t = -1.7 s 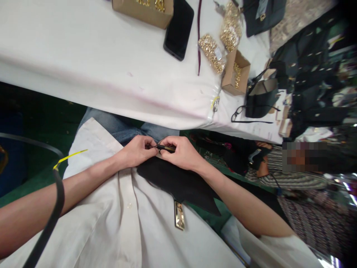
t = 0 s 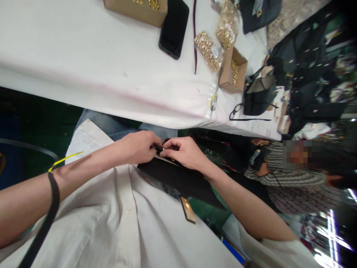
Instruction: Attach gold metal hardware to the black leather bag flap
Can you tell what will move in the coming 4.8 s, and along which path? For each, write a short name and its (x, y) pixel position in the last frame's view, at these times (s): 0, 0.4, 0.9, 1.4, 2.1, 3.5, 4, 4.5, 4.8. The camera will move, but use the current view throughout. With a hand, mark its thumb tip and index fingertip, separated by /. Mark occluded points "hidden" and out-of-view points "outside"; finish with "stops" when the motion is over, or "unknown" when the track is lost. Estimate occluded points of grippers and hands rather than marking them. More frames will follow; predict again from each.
black leather bag with gold clasp: (176, 174) (172, 174) (176, 172) (168, 155) (182, 151) (181, 152) (178, 167) (170, 171) (170, 169)
small gold metal hardware piece: hidden hidden hidden hidden hidden outside (184, 112) (164, 149) (164, 148)
right hand: (161, 154)/(162, 152) (169, 151)/(166, 150) (179, 157)/(173, 153) (184, 152)/(176, 150) outside/(154, 3) outside (185, 108)/(185, 109) (171, 150)/(167, 153) (168, 148)/(167, 151)

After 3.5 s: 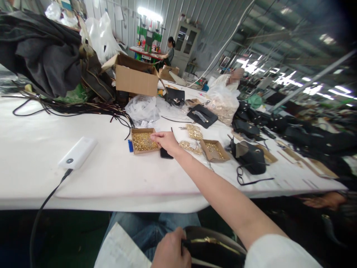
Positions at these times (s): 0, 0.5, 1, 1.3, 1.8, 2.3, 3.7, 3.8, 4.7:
black leather bag with gold clasp: (209, 249) outside outside outside outside outside outside outside outside
small gold metal hardware piece: (152, 137) (186, 203) (188, 249) (187, 247) (183, 246) (182, 249) hidden hidden hidden
left hand: (183, 254)/(187, 243) (181, 248)/(186, 248) (180, 247)/(185, 251) (180, 244)/(182, 250) (179, 247)/(182, 252) (180, 251)/(183, 260) (180, 248)/(180, 261) stops
right hand: (151, 138)/(151, 137) (186, 202)/(187, 200) (196, 249)/(192, 254) (192, 246)/(192, 250) (186, 247)/(186, 250) (186, 248)/(186, 253) (185, 252)/(187, 256) (185, 252)/(187, 256) (187, 257)/(185, 245)

